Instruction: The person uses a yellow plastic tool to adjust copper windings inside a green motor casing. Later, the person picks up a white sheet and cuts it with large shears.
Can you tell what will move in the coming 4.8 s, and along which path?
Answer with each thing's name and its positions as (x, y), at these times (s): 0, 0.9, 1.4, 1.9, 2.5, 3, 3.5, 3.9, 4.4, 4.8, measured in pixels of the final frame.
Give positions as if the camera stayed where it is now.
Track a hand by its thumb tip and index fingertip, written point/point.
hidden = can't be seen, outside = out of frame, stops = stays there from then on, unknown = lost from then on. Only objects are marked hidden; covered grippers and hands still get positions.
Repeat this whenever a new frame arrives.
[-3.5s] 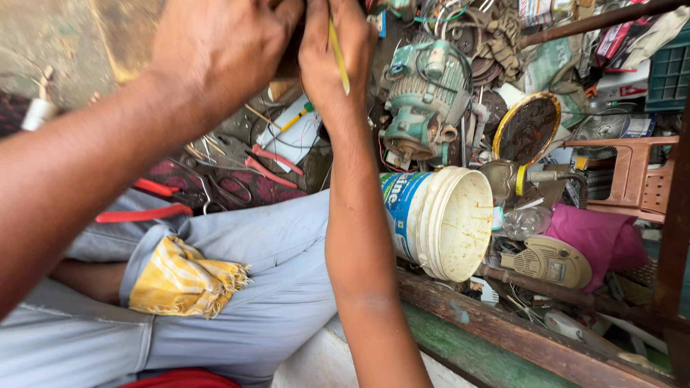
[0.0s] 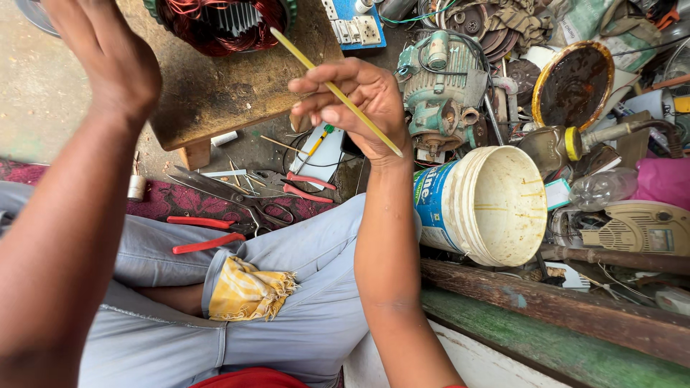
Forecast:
yellow plastic stick tool: (336, 92) (278, 79) (277, 58) (270, 67) (276, 82) (269, 70) (260, 57) (274, 74) stops
green motor casing with copper windings: (221, 16) (225, 22) (234, 22) (232, 35) (230, 20) (222, 21) (228, 19) (233, 21) (230, 8) (235, 19)
left hand: outside (245, 68)/(222, 22) (240, 85)/(237, 37) (205, 46)/(174, 8) (220, 33)/(164, 1) (222, 28)/(185, 7) (225, 30)/(186, 6) (222, 42)/(170, 3) (214, 49)/outside (217, 48)/outside
right hand: (325, 104)/(313, 78) (256, 50)/(245, 22) (243, 12)/(238, 18) (251, 37)/(238, 13) (263, 65)/(240, 27) (243, 27)/(232, 7) (246, 33)/(229, 11) (255, 52)/(231, 22) (249, 43)/(242, 16) (252, 36)/(239, 22)

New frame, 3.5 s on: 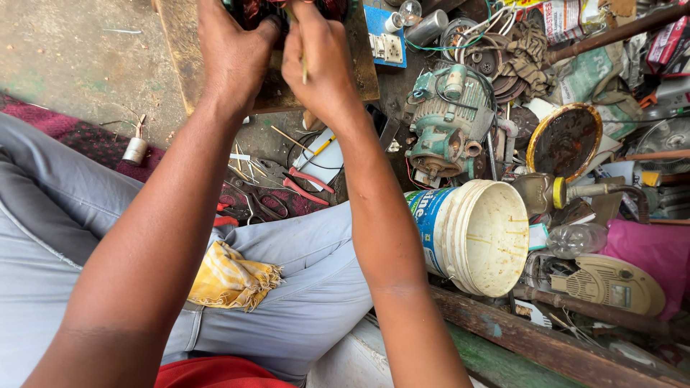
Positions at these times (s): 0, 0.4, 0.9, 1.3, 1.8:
yellow plastic stick tool: (302, 52) (317, 71) (322, 70) (314, 70) (302, 79)
green motor casing with copper windings: (282, 9) (290, 12) outside (287, 10) outside
left hand: (271, 18)/outside (266, 29)/outside (253, 34)/outside (256, 34)/outside (243, 21)/outside
right hand: (295, 26)/(284, 1) (303, 46)/(288, 12) (296, 36)/(293, 8) (297, 29)/(287, 13) (289, 33)/(283, 10)

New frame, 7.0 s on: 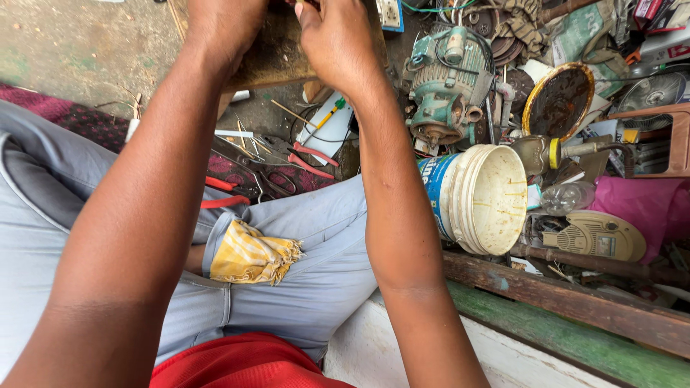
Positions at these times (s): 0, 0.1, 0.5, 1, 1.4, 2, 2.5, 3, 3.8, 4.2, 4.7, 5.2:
yellow plastic stick tool: hidden outside (331, 85) (275, 168) (258, 145) stops
white sheet: (327, 129) (327, 129) (327, 129) (327, 129) (327, 129) (327, 129) (327, 129) (327, 129) (240, 123) (142, 63) (165, 80) (176, 78)
narrow white folded strip: (234, 134) (234, 134) (234, 134) (234, 134) (234, 134) (234, 134) (234, 134) (234, 134) (234, 134) (234, 134) (234, 134) (241, 163)
right hand: (301, 4)/outside (302, 7)/outside (344, 119)/(336, 86) (300, 176)/(282, 162) (296, 145)/(289, 133) (299, 132)/(298, 131) (336, 112)/(338, 98) (347, 98)/(349, 89) (325, 130)/(327, 120) (272, 134)/(270, 122) (228, 140)/(231, 131) (258, 158)/(252, 156)

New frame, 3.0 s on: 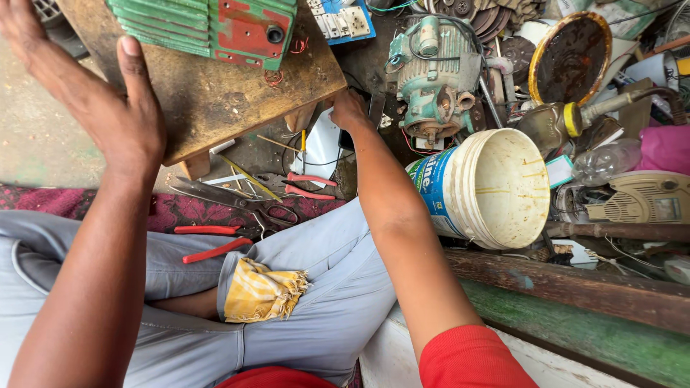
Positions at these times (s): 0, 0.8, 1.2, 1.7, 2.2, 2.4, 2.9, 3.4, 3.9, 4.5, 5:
white sheet: (319, 149) (218, 174) (116, 150) (141, 156) (149, 152) (161, 155) (179, 144) (164, 147) (34, 145) (4, 138) (60, 136)
narrow white folded strip: (223, 180) (223, 180) (223, 180) (223, 180) (237, 205) (186, 234) (122, 205) (152, 189) (103, 190) (24, 192) (74, 193)
large metal shears: (244, 203) (244, 203) (244, 203) (244, 203) (244, 203) (244, 203) (244, 203) (244, 203) (237, 196) (249, 212) (200, 237)
left hand: (133, 69)/(27, 19) (189, 213)/(181, 197) (58, 198)/(56, 198) (85, 201)/(75, 193) (97, 205)/(80, 186) (108, 206)/(92, 184) (134, 200)/(127, 184) (104, 197)/(93, 180) outside outside (7, 217)/outside
right hand: (332, 114)/(332, 104) (284, 163)/(285, 154) (255, 172)/(252, 161) (229, 183)/(230, 175) (250, 197)/(244, 197) (223, 222)/(216, 217) (168, 201)/(156, 198) (184, 197)/(178, 182) (267, 217)/(261, 198) (262, 240)/(271, 202) (190, 303)/(194, 253)

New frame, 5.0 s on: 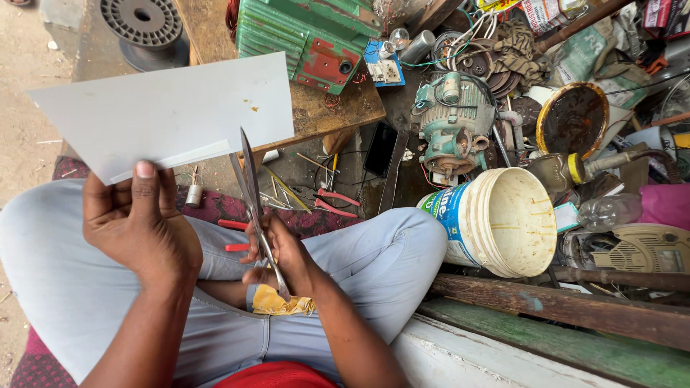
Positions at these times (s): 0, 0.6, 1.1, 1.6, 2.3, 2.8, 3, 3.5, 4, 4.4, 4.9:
white sheet: (172, 115) (202, 134) (212, 135) (213, 135) (210, 133) (215, 135) (213, 135) (214, 136) (215, 135) (225, 143) (228, 152)
narrow white folded strip: (178, 158) (204, 174) (209, 171) (213, 175) (208, 171) (209, 173) (208, 174) (208, 174) (210, 177) (221, 183) (228, 190)
large metal shears: (257, 216) (260, 188) (265, 185) (262, 186) (264, 188) (258, 189) (260, 188) (258, 189) (258, 188) (265, 185) (270, 186)
left hand: (140, 164)/(122, 157) (171, 178)/(154, 170) (174, 178)/(162, 165) (179, 179)/(166, 165) (174, 176)/(163, 165) (177, 179)/(161, 165) (176, 178)/(161, 166) (176, 178)/(161, 165) (180, 179)/(163, 165) (190, 184)/(171, 168) (198, 189)/(177, 170)
right hand: (243, 270)/(247, 231) (245, 251)/(250, 212) (249, 248)/(252, 212) (250, 251)/(252, 213) (251, 252)/(254, 213) (250, 254)/(253, 212) (252, 251)/(252, 212) (247, 256)/(253, 213) (243, 258)/(254, 216) (251, 256)/(258, 212) (265, 258)/(258, 215)

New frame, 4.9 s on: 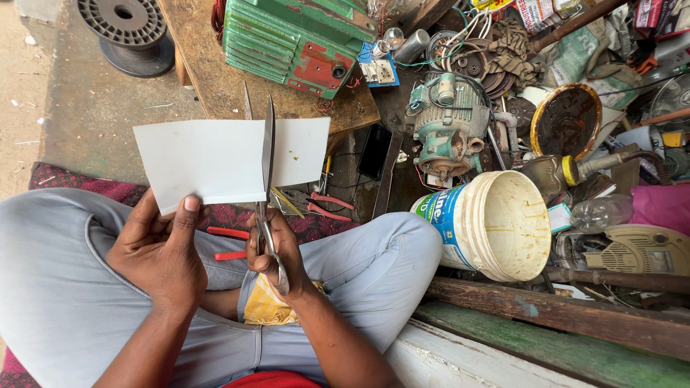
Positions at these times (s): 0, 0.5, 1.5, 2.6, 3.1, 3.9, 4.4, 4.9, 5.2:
white sheet: (221, 160) (227, 170) (253, 185) (315, 187) (242, 55) (306, 124) (309, 127) stops
narrow white folded strip: (221, 199) (239, 206) (257, 218) hidden (266, 219) stops
large metal shears: (264, 199) (280, 195) (303, 184) (373, 190) (274, 214) (289, 204) stops
left hand: (189, 199)/(167, 178) (211, 206)/(189, 184) (231, 216)/(210, 189) (282, 209)/(278, 192) (238, 117)/(206, 89) (281, 176)/(273, 140) stops
right hand: (259, 270)/(252, 223) (265, 266)/(261, 217) (295, 256)/(281, 227) (316, 215)/(337, 197) (257, 288)/(267, 204) (274, 268)/(275, 195) (275, 267)/(278, 191) (277, 269)/(275, 197) (276, 272)/(274, 196)

